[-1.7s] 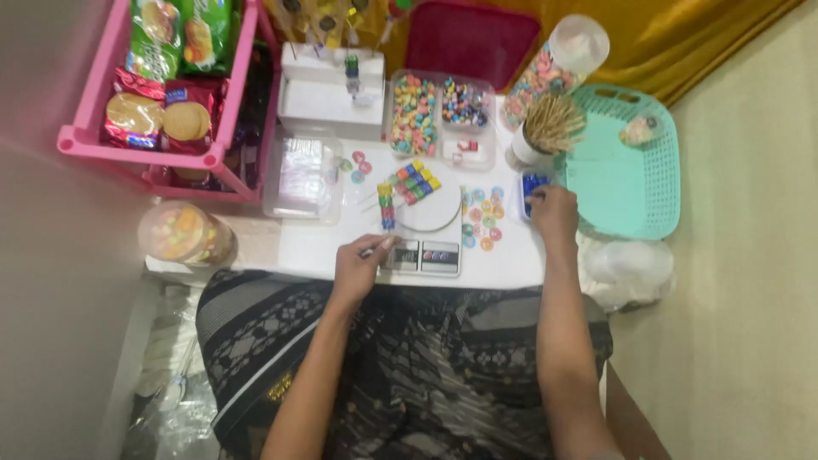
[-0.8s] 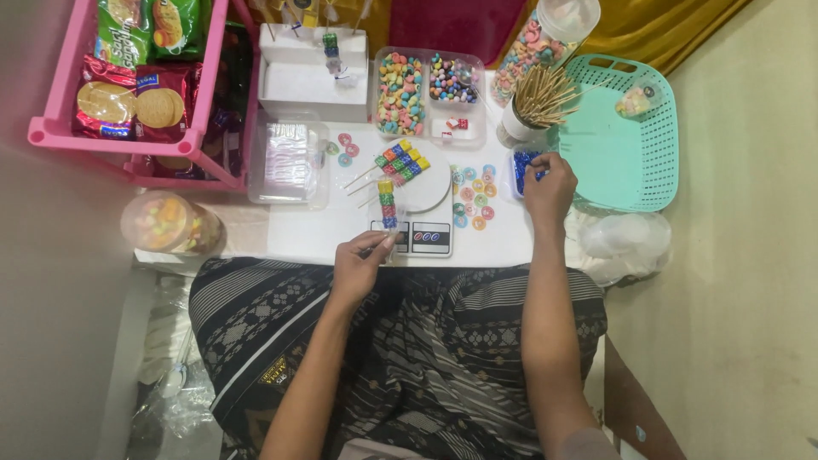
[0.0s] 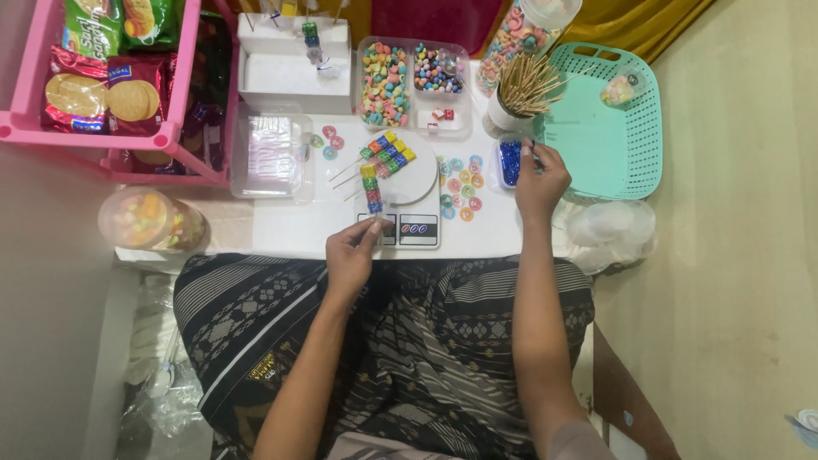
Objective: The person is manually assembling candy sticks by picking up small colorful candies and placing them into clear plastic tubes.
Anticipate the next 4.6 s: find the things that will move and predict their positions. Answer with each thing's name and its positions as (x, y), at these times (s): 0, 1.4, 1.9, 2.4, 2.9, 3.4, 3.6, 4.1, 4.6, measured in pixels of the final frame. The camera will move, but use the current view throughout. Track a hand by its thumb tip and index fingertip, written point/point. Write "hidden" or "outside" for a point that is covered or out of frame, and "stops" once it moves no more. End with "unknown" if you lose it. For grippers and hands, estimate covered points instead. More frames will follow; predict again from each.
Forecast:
plastic-wrapped colorful cube candy skewer: (372, 190) (450, 192) (444, 181) (439, 178) (417, 168) (420, 205) (426, 228) (443, 287) (455, 200)
blue metallic twist tie: (533, 155) (420, 200) (420, 207) (413, 208) (402, 208) (406, 210) (403, 220) (408, 269) (424, 223)
left hand: (377, 225)/(385, 222) (419, 220)/(426, 213) (414, 216)/(410, 212) (406, 213)/(404, 210) (392, 202)/(391, 202) (394, 214)/(400, 210) (390, 220)/(400, 218) (406, 272)/(408, 273) (421, 230)/(422, 222)
right hand: (528, 150)/(528, 140) (422, 208)/(428, 199) (420, 213)/(422, 209) (415, 211)/(417, 211) (412, 212)/(412, 208) (413, 211)/(411, 210) (412, 216)/(412, 217) (418, 267)/(415, 266) (427, 221)/(429, 216)

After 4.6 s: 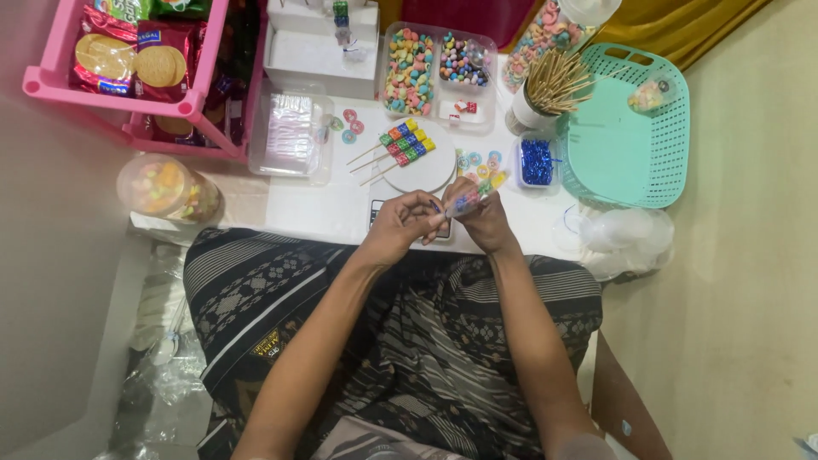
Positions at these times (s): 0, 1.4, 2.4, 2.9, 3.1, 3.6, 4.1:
plastic-wrapped colorful cube candy skewer: (478, 193) (466, 162) (471, 160) (436, 168) (427, 160) (432, 163) (425, 159)
blue metallic twist tie: (444, 213) (440, 197) (446, 196) (430, 198) stops
left hand: (441, 220)/(443, 213) (428, 195)/(436, 193) (443, 208)/(444, 182) (434, 203)/(425, 184) (428, 195)/(420, 178) stops
right hand: (447, 212)/(450, 207) (448, 198)/(442, 194) (451, 192)/(453, 192) (427, 200)/(432, 205) stops

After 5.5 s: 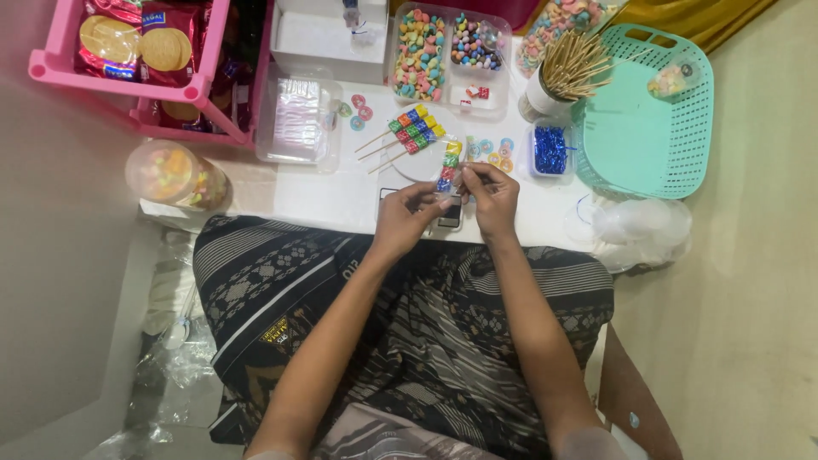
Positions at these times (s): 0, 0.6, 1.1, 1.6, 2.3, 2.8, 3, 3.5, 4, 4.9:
plastic-wrapped colorful cube candy skewer: (449, 167) (360, 95) outside outside outside outside outside outside outside outside
blue metallic twist tie: (445, 198) (378, 133) (312, 20) outside outside outside (315, 4) (319, 13) stops
left hand: (447, 205)/(436, 189) (380, 131)/(367, 112) (303, 33)/outside (303, 2)/outside (306, 0)/outside outside outside (310, 17)/(314, 1) (319, 22)/outside (348, 151)/(357, 139)
right hand: (464, 169)/(459, 166) (472, 162)/(461, 157) (480, 166)/(474, 161) (477, 164)/(469, 162) (469, 167)/(463, 171) (466, 171)/(461, 174) (466, 172)/(460, 176) (465, 168)/(460, 172) (465, 168)/(460, 170) (500, 165)/(497, 162)

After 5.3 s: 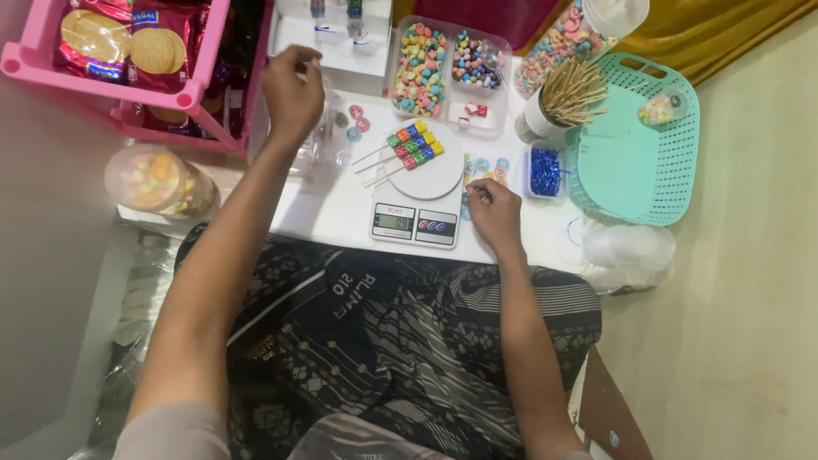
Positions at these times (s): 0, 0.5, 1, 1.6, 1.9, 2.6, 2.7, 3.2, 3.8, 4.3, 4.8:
plastic-wrapped colorful cube candy skewer: (317, 9) (326, 10) (312, 6) (336, 100) (361, 156) (418, 181) (423, 184) (436, 189) (434, 190) (441, 192) (446, 192)
blue metallic twist tie: (322, 29) (327, 35) (338, 73) (357, 137) (373, 193) (425, 218) (425, 219) hidden hidden hidden hidden
small round yellow sticker: hidden hidden hidden hidden hidden (477, 176) (479, 174) (476, 181) (458, 186) (450, 189) (446, 188)
left hand: (310, 67)/(319, 59) (324, 44)/(320, 33) (311, 19)/(315, 6) (359, 144)/(352, 124) (374, 200)/(372, 182) (424, 224)/(421, 197) (424, 224)/(426, 200) (428, 203)/(433, 188) (434, 200)/(433, 188) (441, 201)/(439, 192) (448, 207)/(443, 186)
right hand: (470, 194)/(467, 189) (462, 196)/(461, 190) (467, 191)/(466, 184) (473, 181)/(476, 175) (461, 183)/(465, 178) (478, 178)/(482, 173) (479, 177)/(486, 171) (472, 182)/(476, 172) (461, 185)/(466, 177) (455, 185)/(460, 184) (451, 186)/(458, 186)

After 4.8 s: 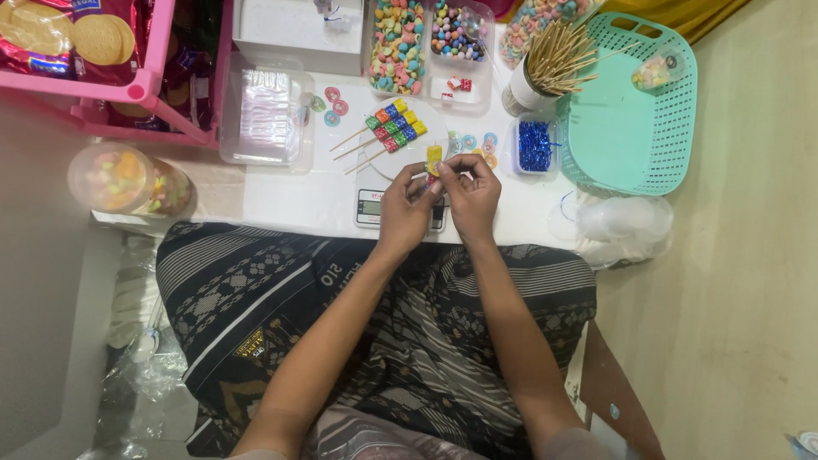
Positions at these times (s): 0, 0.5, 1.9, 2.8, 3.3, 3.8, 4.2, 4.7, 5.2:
plastic-wrapped colorful cube candy skewer: (433, 171) (431, 173) (424, 178) (427, 178) (425, 174) (397, 167) (353, 182) (356, 185) (361, 187)
small round yellow sticker: (435, 167) (431, 169) hidden hidden (426, 170) (472, 149) (481, 155) (495, 153) (540, 140)
left hand: (437, 187)/(432, 165) (434, 176)/(438, 167) (420, 168)/(424, 176) (423, 178)/(426, 177) (427, 184)/(426, 167) (400, 178)/(397, 160) (357, 189)/(354, 176) (362, 191)/(357, 178) (365, 195)/(362, 181)
right hand: (439, 164)/(447, 165) (434, 163)/(442, 170) (430, 178)/(429, 174) (432, 173)/(433, 172) (426, 170)/(436, 167) (476, 154)/(481, 152) (487, 159)/(484, 152) (497, 151)/(503, 147) (537, 147)/(550, 144)

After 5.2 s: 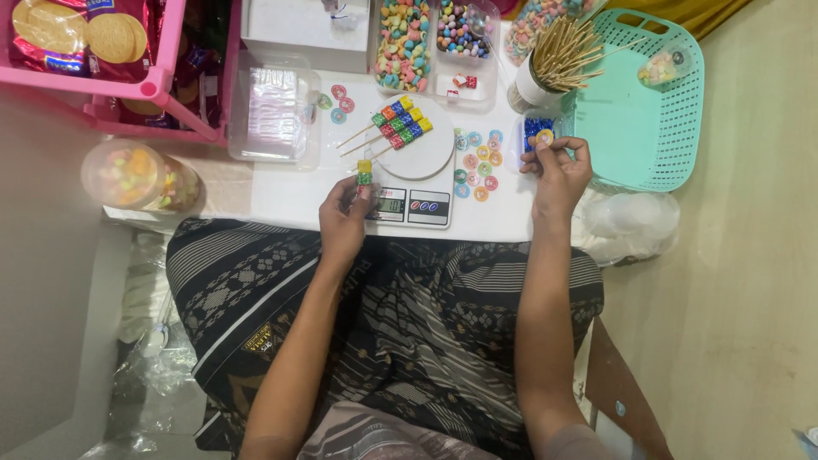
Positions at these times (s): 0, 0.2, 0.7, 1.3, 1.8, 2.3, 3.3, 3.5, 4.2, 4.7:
right hand: (542, 143)/(555, 140) (546, 144)/(551, 137) (553, 135)/(552, 135) (547, 138)/(546, 127) (540, 137)/(530, 140) (535, 140)/(537, 141) (590, 72)/(585, 41) (596, 73)/(600, 48) (543, 133)/(538, 126) (463, 157)/(465, 146)

